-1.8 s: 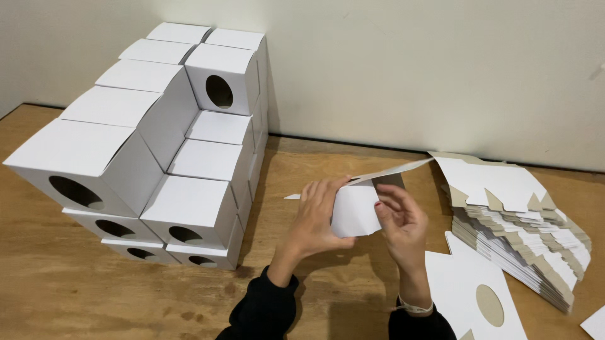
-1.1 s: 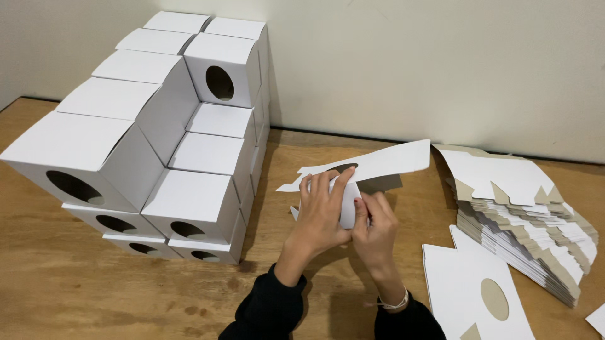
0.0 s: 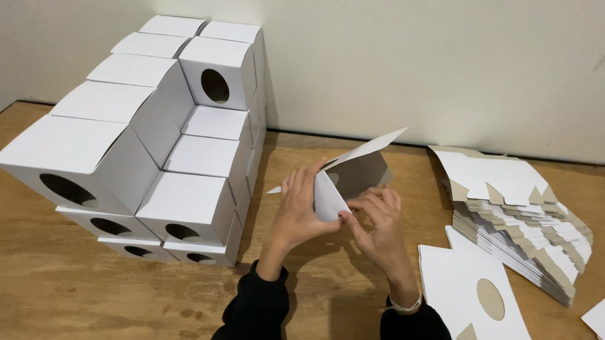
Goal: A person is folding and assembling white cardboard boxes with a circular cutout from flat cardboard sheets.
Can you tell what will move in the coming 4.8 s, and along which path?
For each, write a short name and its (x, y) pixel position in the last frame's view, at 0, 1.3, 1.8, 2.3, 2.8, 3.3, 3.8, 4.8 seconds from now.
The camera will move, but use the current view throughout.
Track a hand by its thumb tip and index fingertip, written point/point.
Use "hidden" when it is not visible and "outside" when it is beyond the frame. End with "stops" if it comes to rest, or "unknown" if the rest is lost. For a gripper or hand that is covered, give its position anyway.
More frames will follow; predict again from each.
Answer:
white cardboard box with round cutout: (342, 189) (352, 186) (339, 197) (327, 192) (330, 194) (327, 192) (324, 196) (344, 207)
left hand: (340, 226)/(326, 159) (343, 248)/(367, 175) (334, 226)/(342, 174) (336, 220)/(347, 172) (335, 223)/(349, 174) (338, 220)/(343, 170) (336, 224)/(336, 167) (333, 208)/(335, 161)
right hand: (340, 211)/(346, 208) (376, 198)/(377, 194) (390, 197)/(370, 189) (365, 201)/(370, 194) (360, 194)/(352, 194) (349, 212)/(350, 206) (349, 223)/(356, 187) (425, 193)/(431, 191)

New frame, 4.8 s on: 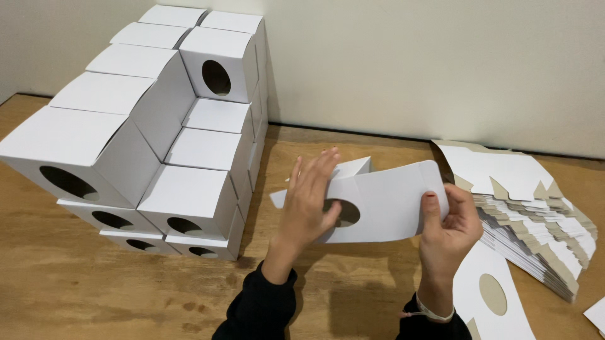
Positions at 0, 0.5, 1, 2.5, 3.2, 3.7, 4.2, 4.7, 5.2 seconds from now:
white cardboard box with round cutout: (348, 203) (339, 206) (334, 203) (327, 216) (340, 208) (341, 208) (341, 209) (342, 207) (356, 234)
left hand: (336, 204)/(340, 156) (326, 187)/(332, 169) (306, 193)/(323, 169) (337, 245)/(333, 171) (350, 251)/(342, 173) (348, 251)/(343, 173) (351, 251)/(345, 173) (348, 244)/(339, 167) (357, 223)/(361, 211)
right hand: (431, 190)/(437, 187) (395, 195)/(406, 169) (390, 199)/(397, 193) (399, 223)/(389, 204) (387, 202)/(378, 182) (381, 199)/(371, 178) (379, 198)/(364, 180) (342, 243)/(358, 175) (362, 240)/(367, 197)

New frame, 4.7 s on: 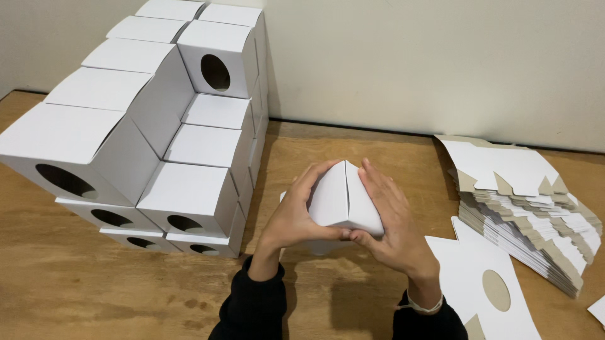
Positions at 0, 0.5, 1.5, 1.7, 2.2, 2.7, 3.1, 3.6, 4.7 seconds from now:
white cardboard box with round cutout: (342, 203) (356, 230) (351, 232) (348, 227) (361, 233) (359, 236) (380, 200) (374, 237) (346, 178)
left hand: (348, 241)/(339, 163) (357, 220)/(361, 207) (361, 214)/(352, 207) (354, 215)/(345, 208) (339, 217)/(348, 208) (338, 216)/(341, 194) (322, 192)/(338, 166) (325, 236)/(369, 183) (312, 204)/(319, 155)
right hand: (343, 240)/(359, 170) (363, 237)/(367, 193) (366, 215)/(358, 206) (378, 214)/(368, 204) (406, 227)/(384, 184) (404, 227)/(386, 191) (445, 179)/(408, 165) (437, 167)/(414, 161) (362, 205)/(371, 189)

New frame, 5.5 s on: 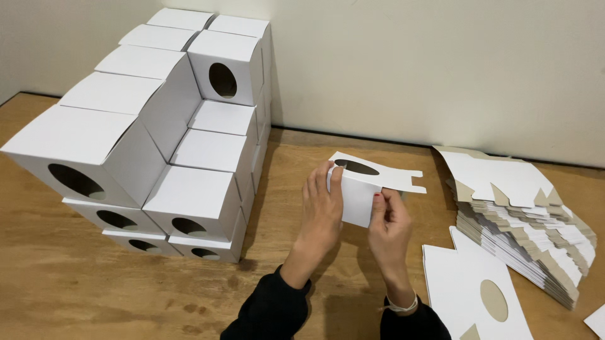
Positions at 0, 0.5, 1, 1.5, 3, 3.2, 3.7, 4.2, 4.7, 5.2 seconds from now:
white cardboard box with round cutout: (357, 189) (350, 181) (345, 177) (349, 180) (349, 199) (355, 203) (352, 201) (341, 193) (346, 200) (333, 193)
left hand: (325, 213)/(341, 170) (318, 209)/(329, 162) (317, 206)/(318, 156) (353, 233)/(324, 155) (349, 228)/(340, 173) (347, 227)/(353, 181) (337, 229)/(362, 184) (345, 205)/(359, 176) (345, 217)/(366, 184) (331, 218)/(347, 172)
right hand: (379, 195)/(369, 202) (366, 194)/(364, 197) (357, 196)/(359, 211) (357, 207)/(366, 212) (421, 227)/(425, 209) (383, 216)/(389, 199) (375, 206)/(394, 194) (359, 200)/(375, 181) (370, 196)/(362, 200) (354, 205)/(352, 203)

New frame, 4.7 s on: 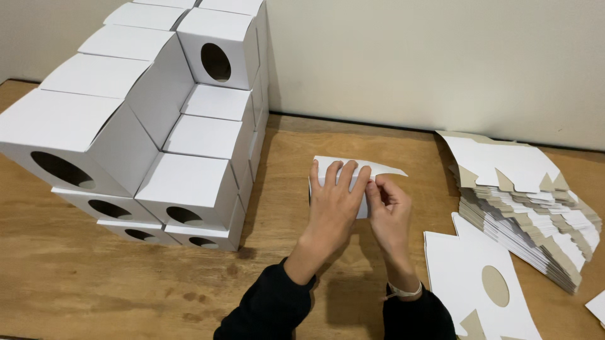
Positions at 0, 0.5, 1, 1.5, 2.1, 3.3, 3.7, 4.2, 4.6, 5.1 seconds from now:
white cardboard box with round cutout: (346, 187) (332, 179) (324, 176) (340, 183) (352, 184) (341, 208) (351, 219) (348, 220) (350, 209) (359, 201)
left hand: (344, 205)/(366, 171) (330, 206)/(346, 158) (326, 208)/(336, 154) (346, 215)/(354, 160) (355, 234)/(334, 143) (331, 212)/(333, 208) (338, 217)/(339, 215) (334, 215)/(331, 214) (329, 205)/(317, 210) (337, 253)/(317, 136)
right hand: (370, 183)/(362, 186) (353, 191)/(352, 190) (351, 204)/(351, 204) (356, 199)/(370, 179) (366, 219)/(360, 217) (341, 216)/(340, 206) (350, 219)/(354, 208) (373, 215)/(376, 220) (377, 226)/(380, 232) (401, 232)/(392, 227)

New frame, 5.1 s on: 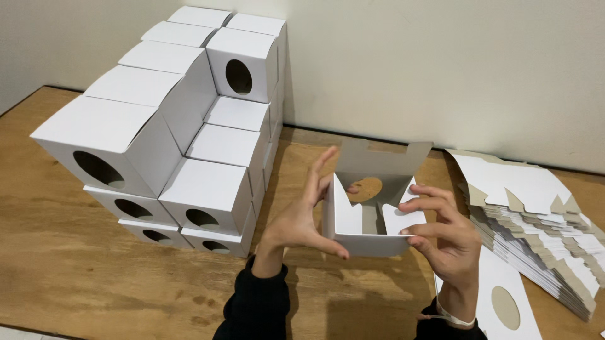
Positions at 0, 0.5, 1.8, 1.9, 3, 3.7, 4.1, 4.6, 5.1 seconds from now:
white cardboard box with round cutout: (372, 210) (365, 178) (365, 220) (370, 224) (379, 245) (378, 245) (378, 251) (370, 247) (371, 249)
left hand: (351, 258)/(334, 148) (364, 229)/(388, 184) (360, 255)/(364, 233) (360, 251)/(368, 234) (377, 235)/(387, 218) (359, 209)/(381, 214) (358, 242)/(383, 213) (361, 231)/(364, 220) (368, 224)/(368, 222)
right hand: (412, 241)/(403, 236) (421, 202)/(424, 171) (385, 249)/(378, 213) (385, 243)/(380, 216) (393, 225)/(392, 228) (408, 226)/(394, 219) (393, 248)/(383, 220) (385, 228)/(372, 218) (379, 226)/(371, 219)

